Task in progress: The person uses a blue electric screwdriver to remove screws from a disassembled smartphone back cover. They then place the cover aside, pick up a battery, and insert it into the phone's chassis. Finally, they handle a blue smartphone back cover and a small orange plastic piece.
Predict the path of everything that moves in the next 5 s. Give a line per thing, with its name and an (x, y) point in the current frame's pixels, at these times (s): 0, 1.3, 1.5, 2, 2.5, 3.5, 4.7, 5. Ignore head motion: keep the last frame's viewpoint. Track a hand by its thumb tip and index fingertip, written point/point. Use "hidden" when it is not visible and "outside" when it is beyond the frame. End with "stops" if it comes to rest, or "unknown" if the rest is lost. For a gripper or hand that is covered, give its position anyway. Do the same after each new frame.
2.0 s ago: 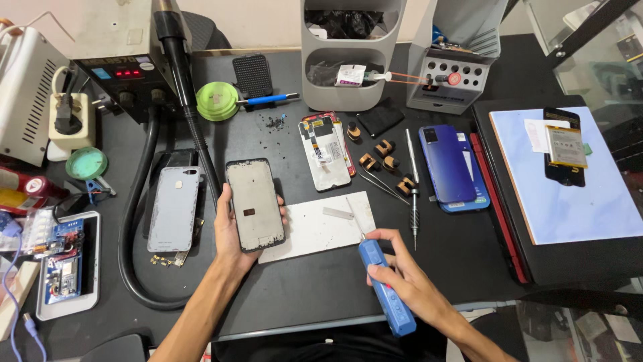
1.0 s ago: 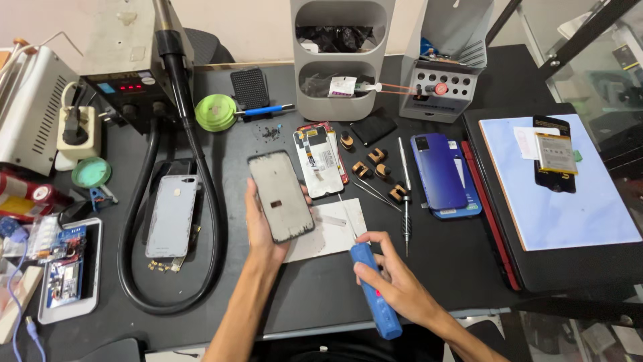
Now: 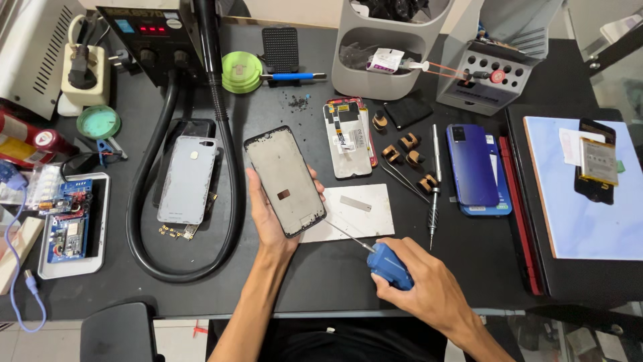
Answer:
grey phone frame with black rim: (284, 181) (282, 183) (280, 183) (276, 185) stops
blue electric screwdriver: (390, 267) (376, 275) (368, 281) (364, 283) (369, 280) (366, 284) (364, 283) (373, 276)
left hand: (246, 171)/(303, 166) (242, 178)/(294, 165) (240, 181)/(291, 165) (235, 182)/(286, 164) (235, 185)/(285, 164) (231, 188)/(281, 165) (229, 186)/(281, 164) (229, 184)/(278, 161)
right hand: (375, 279)/(379, 240) (364, 289)/(368, 254) (358, 294)/(359, 255) (352, 299)/(354, 263) (356, 294)/(359, 259) (353, 299)/(356, 261) (349, 298)/(353, 261) (357, 289)/(363, 253)

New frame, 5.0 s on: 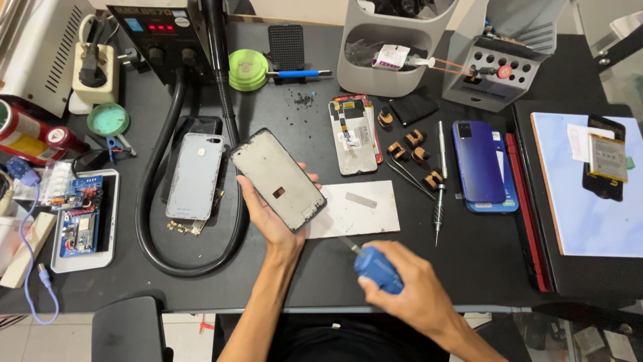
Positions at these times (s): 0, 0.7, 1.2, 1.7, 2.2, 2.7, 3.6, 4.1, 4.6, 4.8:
grey phone frame with black rim: (278, 180) (322, 204) (357, 221) (365, 187) (337, 175) (303, 172) (297, 172) (308, 175) stops
blue electric screwdriver: (379, 270) (420, 259) (431, 260) (416, 267) (396, 278) (402, 256) (384, 264) (380, 272) (384, 274) (403, 263)
left hand: (237, 179)/(284, 157) (298, 169)/(352, 178) (308, 166)/(373, 193) (325, 205)/(366, 175) (342, 193)/(352, 168) (278, 169)/(315, 165) (265, 171)/(310, 163) (275, 169)/(320, 168) (273, 167)/(317, 164) (284, 168)/(308, 160)
right hand: (363, 283)/(369, 248) (400, 259)/(401, 225) (430, 246)/(404, 226) (425, 238)/(392, 225) (383, 273)/(371, 243) (389, 266)/(395, 228) (369, 278)/(377, 241) (368, 286)/(370, 247) (369, 290)/(368, 251) (385, 274)/(384, 244)

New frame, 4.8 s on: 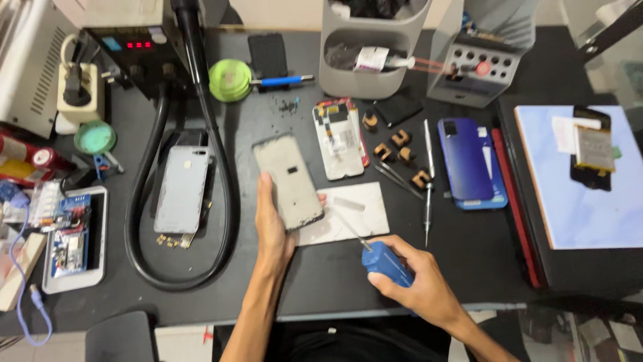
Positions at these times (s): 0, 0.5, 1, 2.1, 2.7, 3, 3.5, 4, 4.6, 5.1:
grey phone frame with black rim: (288, 182) (293, 207) (299, 220) stops
blue electric screwdriver: (388, 266) (406, 270) (409, 269) (395, 285) (404, 222) (399, 224) (425, 232) (489, 217) (504, 207) (507, 206)
left hand: (264, 178)/(290, 168) (290, 219)/(290, 203) (286, 246)/(268, 227) (331, 232)/(328, 221) (302, 199)/(294, 196) (305, 205)/(294, 202) (316, 232)/(305, 222) (241, 166)/(246, 162) (273, 167)/(282, 146) (308, 166)/(295, 127)
right hand: (369, 279)/(368, 248) (400, 244)/(381, 228) (404, 244)/(385, 228) (375, 286)/(359, 262) (378, 240)/(363, 218) (374, 241)/(361, 222) (417, 255)/(389, 230) (465, 231)/(446, 197) (465, 212)/(460, 179) (467, 215)/(460, 178)

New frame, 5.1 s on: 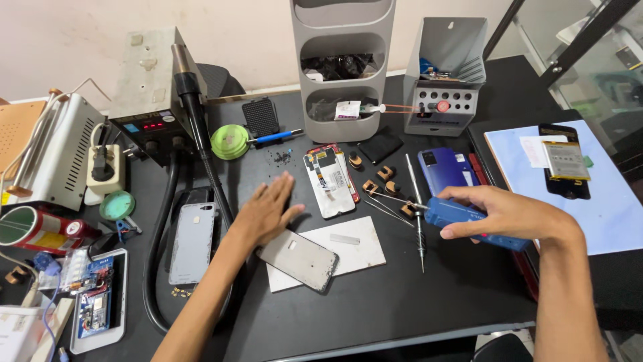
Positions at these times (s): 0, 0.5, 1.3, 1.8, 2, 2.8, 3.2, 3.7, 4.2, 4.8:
blue electric screwdriver: (476, 224) (470, 219) (462, 221) (467, 219) (467, 221) (467, 222) (432, 223) (398, 248) (397, 251) (396, 257)
left hand: (302, 209)/(288, 176) (291, 221)/(267, 192) (292, 189)/(257, 165) (287, 200)/(266, 177) (291, 203)/(273, 181) (292, 189)/(271, 165) (292, 215)/(274, 191) (277, 229)/(267, 226) (287, 283)/(286, 228) (291, 288)/(291, 237)
right hand: (440, 237)/(435, 203) (432, 228)/(431, 197) (424, 232)/(422, 204) (433, 233)/(431, 205) (430, 235)/(425, 206) (429, 232)/(423, 209) (399, 219)/(412, 210) (366, 239)/(397, 222) (360, 245)/(395, 227) (347, 244)/(356, 228)

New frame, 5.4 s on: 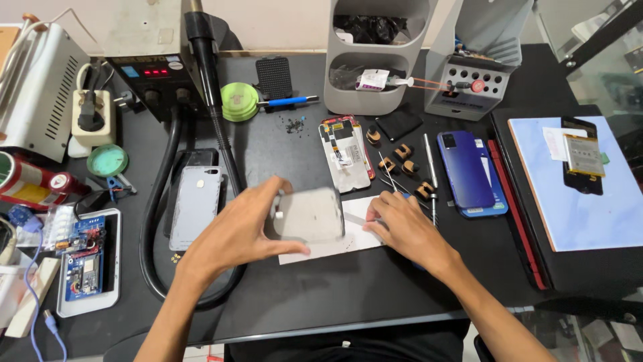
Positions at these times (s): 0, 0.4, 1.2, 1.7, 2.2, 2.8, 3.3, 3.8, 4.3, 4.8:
grey phone frame with black rim: (304, 216) (305, 269) (248, 234) (239, 225) (285, 208) (365, 231) (288, 189) (311, 207) (340, 156) (345, 154)
blue electric screwdriver: (412, 246) (412, 246) (412, 246) (412, 246) (412, 246) (412, 246) (412, 246) (448, 223) (466, 218) (451, 233)
small thin metal blade: (357, 220) (339, 226) (269, 175) (265, 167) (264, 141) stops
left hand: (307, 252)/(287, 194) (320, 227)/(310, 207) (223, 187)/(219, 190) (212, 181)/(208, 181) (241, 201)/(247, 183) (336, 257)/(356, 233) (282, 202)/(282, 183) (308, 217)/(309, 196) (335, 158)/(334, 149) (367, 170)/(351, 136)
right hand: (365, 229)/(373, 219) (347, 233)/(347, 225) (291, 178)/(291, 166) (255, 168)/(248, 166) (306, 171)/(316, 178) (364, 184)/(353, 180) (381, 204)/(397, 163) (432, 209)/(446, 176) (458, 203)/(477, 168) (445, 217)/(460, 180)

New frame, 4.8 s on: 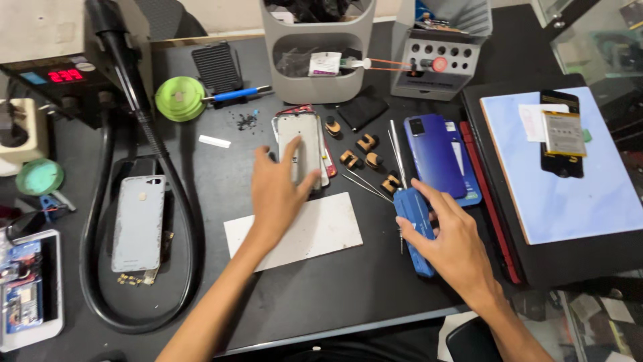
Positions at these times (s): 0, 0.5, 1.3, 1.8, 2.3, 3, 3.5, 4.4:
grey phone frame with black rim: (299, 151) (301, 156) (235, 165) (224, 173) (215, 176) (217, 174) (224, 176) (224, 175)
blue electric screwdriver: (416, 232) (386, 259) (379, 257) stops
phone screen panel, black front and silver back: (301, 153) (302, 155) (251, 166) (241, 169) (243, 168) (249, 166) (256, 167) (256, 171)
left hand: (318, 171)/(294, 135) (326, 164)/(291, 119) (222, 152)/(270, 139) (203, 164)/(254, 149) (196, 163)/(242, 149) (214, 168)/(243, 164) (229, 174)/(231, 150) (232, 177)/(232, 151)
right hand: (399, 222)/(416, 180) (369, 253)/(377, 205) (349, 246)/(364, 197) (272, 157)/(284, 114) (286, 166)/(284, 118) (287, 158)/(290, 119) (286, 155)/(288, 124) (284, 152)/(285, 121)

